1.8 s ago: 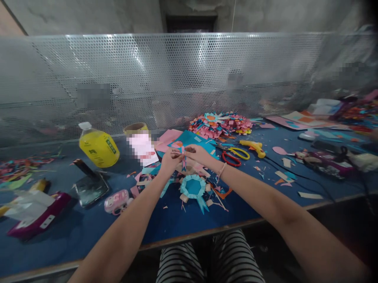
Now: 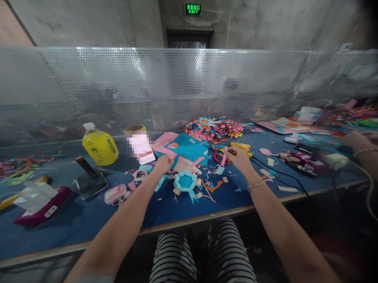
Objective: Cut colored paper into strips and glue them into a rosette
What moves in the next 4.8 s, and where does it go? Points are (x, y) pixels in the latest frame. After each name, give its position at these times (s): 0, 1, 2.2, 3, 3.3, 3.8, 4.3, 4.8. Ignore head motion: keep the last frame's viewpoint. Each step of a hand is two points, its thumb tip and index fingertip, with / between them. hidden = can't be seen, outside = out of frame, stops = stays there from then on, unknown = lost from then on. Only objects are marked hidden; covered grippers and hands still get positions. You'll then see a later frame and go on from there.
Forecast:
narrow pink paper strip: (224, 157) (217, 163) hidden (238, 161) (232, 168) hidden hidden hidden
blue paper strip with notched end: hidden hidden (170, 158) (222, 174) (223, 177) (224, 180) stops
left hand: (171, 163)/(172, 166) (175, 164)/(172, 161) (172, 161)/(166, 157) (223, 170)/(217, 170) (218, 172)/(216, 166) (207, 169)/(205, 159) (205, 173)/(205, 160) (205, 171)/(205, 155)
right hand: (223, 151)/(226, 155) (213, 158)/(215, 161) unknown

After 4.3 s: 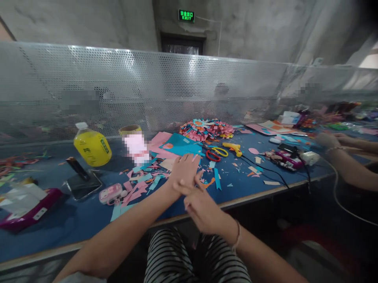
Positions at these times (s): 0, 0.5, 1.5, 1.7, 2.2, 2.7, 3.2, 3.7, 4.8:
yellow hot glue gun: (233, 148) (233, 148) (233, 148) (233, 145) (232, 145) (231, 146) (235, 161) (237, 169) (237, 170)
left hand: (200, 170)/(199, 158) (199, 168)/(199, 153) (213, 174)/(213, 180) (217, 197)/(219, 201) (221, 208)/(221, 205) (221, 206)/(223, 204) (224, 206)/(224, 204) stops
right hand: (191, 198)/(188, 202) (192, 193)/(184, 192) (221, 158)/(218, 155) (238, 146)/(238, 149) (230, 148)/(234, 150) (229, 146)/(235, 149) (237, 170)/(240, 164) (242, 177)/(244, 169) (245, 174)/(245, 170)

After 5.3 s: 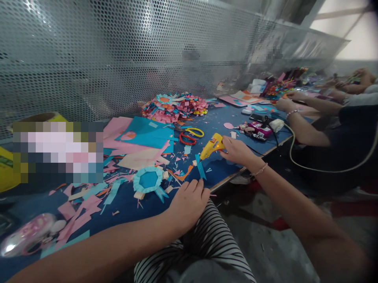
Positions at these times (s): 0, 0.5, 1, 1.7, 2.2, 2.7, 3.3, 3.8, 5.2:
narrow pink paper strip: hidden hidden hidden hidden hidden hidden (199, 175) (204, 159) (201, 167)
yellow hot glue gun: (212, 146) (216, 139) (216, 154) (215, 149) (212, 142) (222, 132) (227, 136) stops
left hand: (204, 197)/(204, 193) (204, 197)/(204, 194) (203, 198)/(204, 194) (203, 198)/(205, 193) (203, 198)/(204, 194) (200, 195)/(202, 193) (201, 179)/(198, 186) (206, 201)/(204, 184) (205, 200)/(203, 182)
right hand: (220, 150)/(221, 145) (221, 146)/(224, 139) (224, 156)/(222, 150) (223, 152)/(223, 149) (219, 145)/(220, 142) (220, 135)/(226, 130) (199, 174)/(202, 174) (202, 150)/(204, 150) (200, 159)/(198, 159)

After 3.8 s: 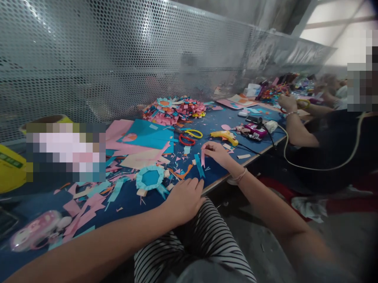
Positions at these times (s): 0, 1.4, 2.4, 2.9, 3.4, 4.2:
narrow pink paper strip: (203, 158) (200, 166) stops
right hand: (201, 150)/(203, 150) (199, 158)/(197, 159) (199, 158)/(197, 159) (199, 157)/(196, 157) (201, 158)/(196, 157) (200, 158)/(197, 161)

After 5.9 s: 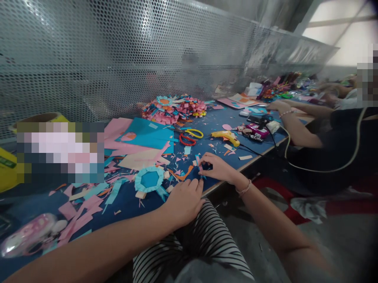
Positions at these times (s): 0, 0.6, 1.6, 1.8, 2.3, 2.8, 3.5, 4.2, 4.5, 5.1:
narrow pink paper strip: (198, 163) (200, 167) (158, 144) (149, 154) (149, 155) (144, 153) (152, 156) (153, 154) (153, 153) (154, 151)
blue paper strip with notched end: (199, 167) (201, 170) (158, 149) (149, 158) (150, 158) (145, 156) (152, 160) (153, 158) (153, 156) (155, 155)
left hand: (205, 200)/(202, 182) (205, 199)/(202, 182) (161, 154)/(155, 153) (155, 156)/(149, 160) (151, 158)/(150, 161) (147, 155)/(147, 159) (154, 161)/(152, 165) (151, 155)/(152, 161) (159, 162)/(155, 166) (154, 163)/(155, 161)
right hand: (198, 173)/(199, 169) (199, 160)/(197, 158) (152, 142)/(156, 130) (145, 148)/(148, 140) (167, 139)/(165, 139) (159, 144)/(157, 144) (148, 151)/(162, 151) (150, 147)/(160, 150) (151, 146)/(162, 149) (154, 142)/(165, 146)

